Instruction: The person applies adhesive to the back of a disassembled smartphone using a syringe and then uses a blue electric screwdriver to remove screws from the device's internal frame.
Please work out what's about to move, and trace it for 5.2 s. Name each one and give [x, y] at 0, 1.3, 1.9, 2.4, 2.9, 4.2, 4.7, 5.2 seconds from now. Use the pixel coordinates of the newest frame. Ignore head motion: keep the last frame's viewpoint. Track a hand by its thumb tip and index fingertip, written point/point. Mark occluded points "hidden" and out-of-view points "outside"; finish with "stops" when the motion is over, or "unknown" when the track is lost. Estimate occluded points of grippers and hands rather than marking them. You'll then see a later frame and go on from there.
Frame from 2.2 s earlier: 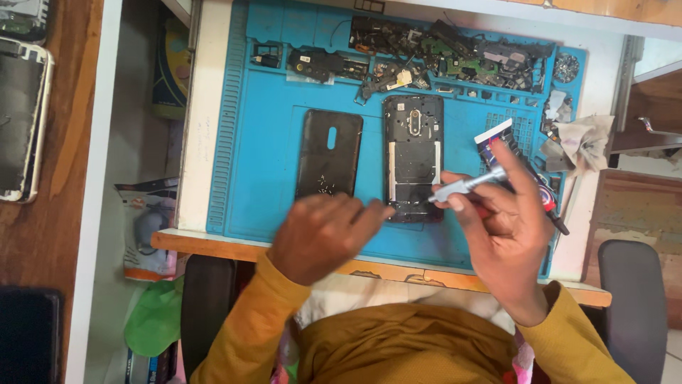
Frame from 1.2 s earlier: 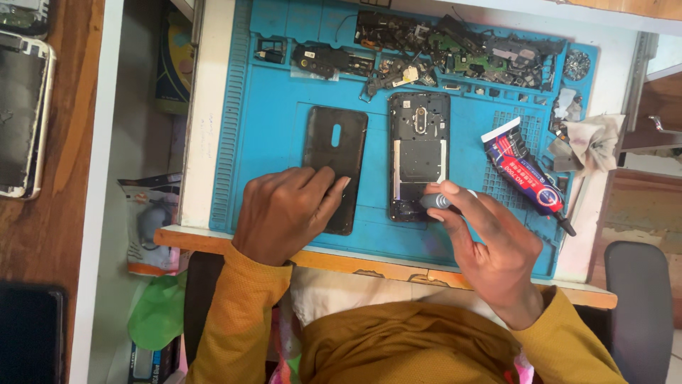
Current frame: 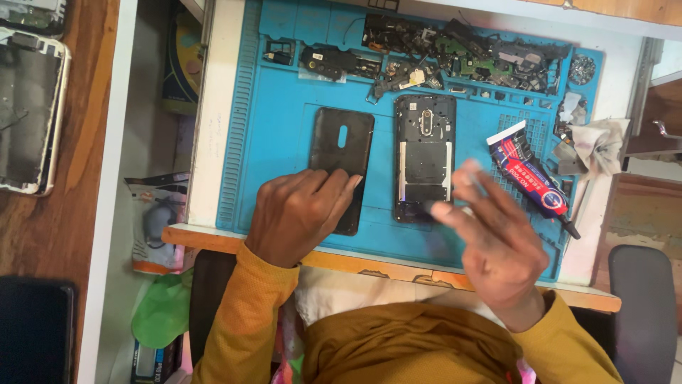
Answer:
silver precision screwdriver: [445, 208] [447, 204] [446, 205] [445, 205] [446, 205] [463, 184] [441, 186] [434, 187]
left hand: [355, 181]/[333, 193] [358, 184]/[337, 190] [357, 184]/[336, 193] [359, 184]/[334, 197] [360, 185]/[342, 190] [409, 223]/[407, 212] [329, 166]/[310, 183] [336, 169]/[315, 185]
right hand: [480, 219]/[446, 199] [467, 206]/[463, 182] [454, 207]/[462, 183] [475, 199]/[461, 182] [472, 207]/[462, 184] [457, 200]/[500, 137] [429, 208]/[468, 145] [423, 203]/[453, 149]

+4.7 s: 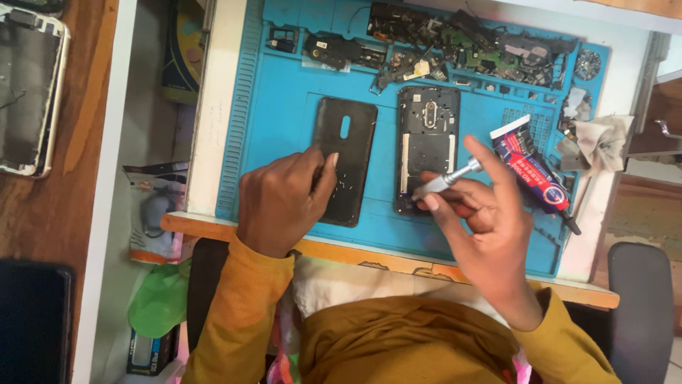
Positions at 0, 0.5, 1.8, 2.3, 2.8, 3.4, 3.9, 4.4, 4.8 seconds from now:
silver precision screwdriver: [447, 180] [439, 181] [425, 193] [425, 196] [423, 201] [425, 197] stops
left hand: [334, 158]/[314, 175] [341, 161]/[320, 177] [377, 198]/[351, 205] [375, 197]/[350, 205] [376, 199]/[350, 208] [374, 198]/[351, 208] [374, 199]/[351, 207] [383, 206]/[361, 210] [385, 208]/[386, 188]
right hand: [434, 202]/[474, 139] [428, 197]/[460, 142] [447, 196]/[442, 171] [469, 197]/[442, 168] [458, 191]/[431, 173] [464, 196]/[440, 173] [437, 195]/[440, 172] [437, 197]/[443, 171] [441, 192]/[442, 165]

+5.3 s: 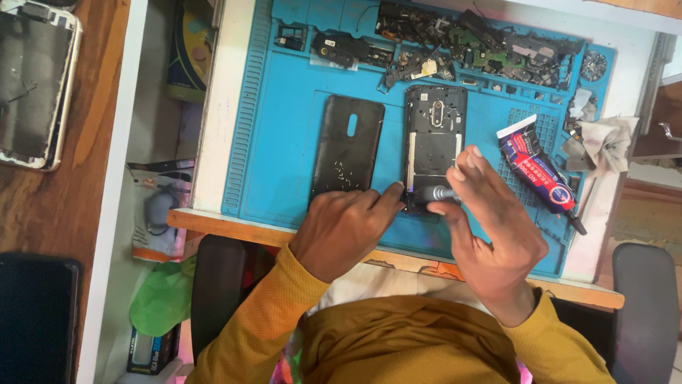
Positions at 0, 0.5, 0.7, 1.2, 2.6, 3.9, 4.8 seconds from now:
silver precision screwdriver: [438, 193] [440, 190] [444, 185] [467, 175] [430, 206] stops
left hand: [392, 208]/[394, 185] [392, 209]/[394, 186] [392, 209]/[393, 184] [375, 191]/[364, 191] [342, 153]/[325, 167] [348, 159]/[331, 169] [353, 161]/[332, 177]
right hand: [444, 200]/[457, 174] [464, 194]/[462, 167] [441, 194]/[464, 152] [458, 189]/[496, 137] [436, 202]/[438, 183] [470, 197]/[444, 179] [471, 196]/[447, 175]

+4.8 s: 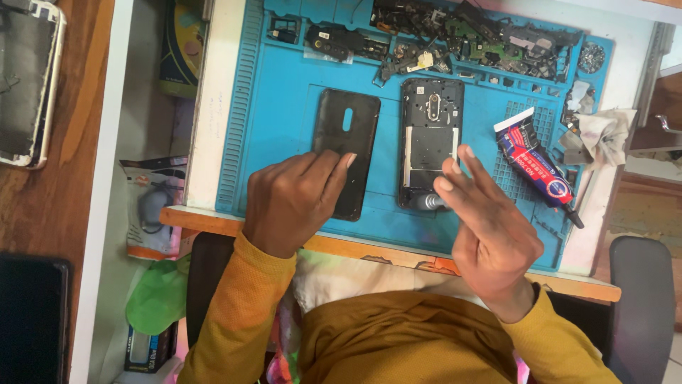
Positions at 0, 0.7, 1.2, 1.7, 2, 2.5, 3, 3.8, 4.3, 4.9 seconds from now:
silver precision screwdriver: [430, 202] [428, 203] [426, 208] [428, 200] [445, 197] [464, 212] [514, 209] [511, 285] stops
black smartphone with exposed internals: [430, 144] [430, 144] [430, 144] [430, 144] [430, 144] [430, 144] [430, 144] [438, 155] [438, 157] [444, 164]
red and blue adhesive tube: [536, 163] [536, 163] [536, 163] [536, 163] [536, 163] [536, 163] [536, 163] hidden hidden [590, 219]
left hand: [349, 158]/[328, 174] [386, 202]/[360, 205] [383, 214]/[388, 196] [386, 212]/[389, 196] [385, 215]/[394, 200] [398, 215]/[392, 209] [363, 154]/[332, 162] [415, 233]/[398, 205] [416, 223]/[409, 194] [412, 227]/[411, 185]
right hand: [468, 192]/[443, 172] [428, 212]/[442, 182] [463, 194]/[440, 175] [425, 205]/[440, 169] [437, 203]/[469, 160] [449, 210]/[497, 161] [502, 168]/[512, 126] [428, 170]/[444, 80] [431, 171]/[458, 66] [433, 151]/[471, 91]

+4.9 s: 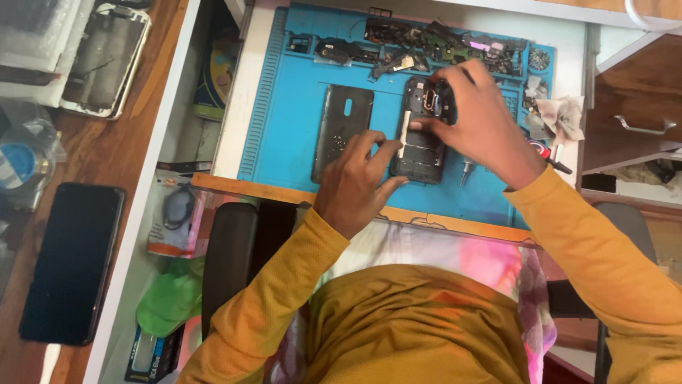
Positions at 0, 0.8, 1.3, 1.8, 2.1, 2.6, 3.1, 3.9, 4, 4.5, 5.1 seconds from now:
black smartphone with exposed internals: [422, 130] [425, 120] [373, 151] [369, 150] [370, 148] [356, 148] [342, 148] [350, 146] [353, 145] [369, 150] [384, 167]
blue electric screwdriver tool: outside outside outside outside [454, 219] [433, 285] [415, 294] [414, 287] [415, 286] [421, 272] [440, 256]
red and blue adhesive tube: [539, 150] [525, 140] [518, 135] stops
left hand: [403, 185]/[397, 144] [418, 155]/[371, 67] [350, 117]/[384, 92] [334, 110]/[371, 82] [332, 108]/[387, 98] [320, 110]/[356, 75] [300, 118]/[323, 74] [310, 112]/[335, 71] [315, 110]/[340, 72] [344, 111]/[383, 80] [366, 121]/[417, 113]
right hand: [413, 126]/[434, 75] [430, 84]/[443, 44] outside outside [451, 194]/[418, 198] [417, 259]/[386, 253] [402, 274]/[381, 258] [400, 269]/[376, 254] [400, 266]/[376, 252] [407, 253]/[382, 237] [423, 237]/[413, 247]

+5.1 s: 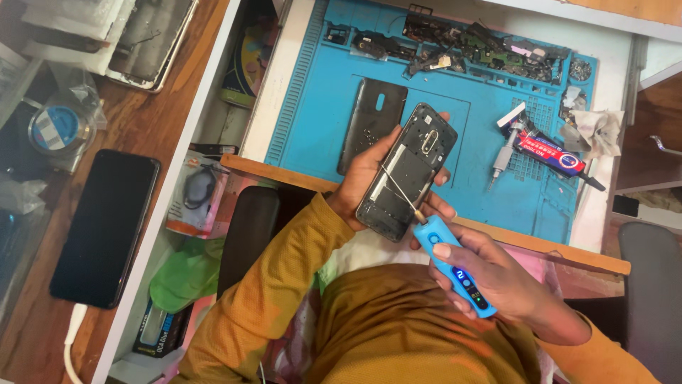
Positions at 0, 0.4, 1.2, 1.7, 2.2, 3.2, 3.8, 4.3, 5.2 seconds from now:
black smartphone with exposed internals: [406, 172] [406, 174] [408, 177] [407, 179] [405, 179] [393, 168] [378, 165] [379, 171] [388, 176]
blue electric screwdriver tool: [454, 267] [460, 260] [470, 262] [467, 262] [460, 257] [461, 278] [445, 297] [427, 298] [425, 293]
left hand: [393, 124]/[444, 121] [395, 129]/[440, 122] [401, 130]/[448, 127] [404, 133]/[450, 134] [402, 132]/[449, 132] [369, 117]/[409, 91] [338, 122]/[370, 91] [342, 132]/[370, 102] [352, 132]/[384, 103]
right hand: [439, 246]/[427, 255] [446, 238]/[428, 241] [450, 249]/[439, 253] [447, 249]/[445, 258] [443, 239]/[431, 245] [444, 265]/[414, 248] [430, 282]/[402, 261] [416, 282]/[392, 271] [416, 275]/[393, 271]

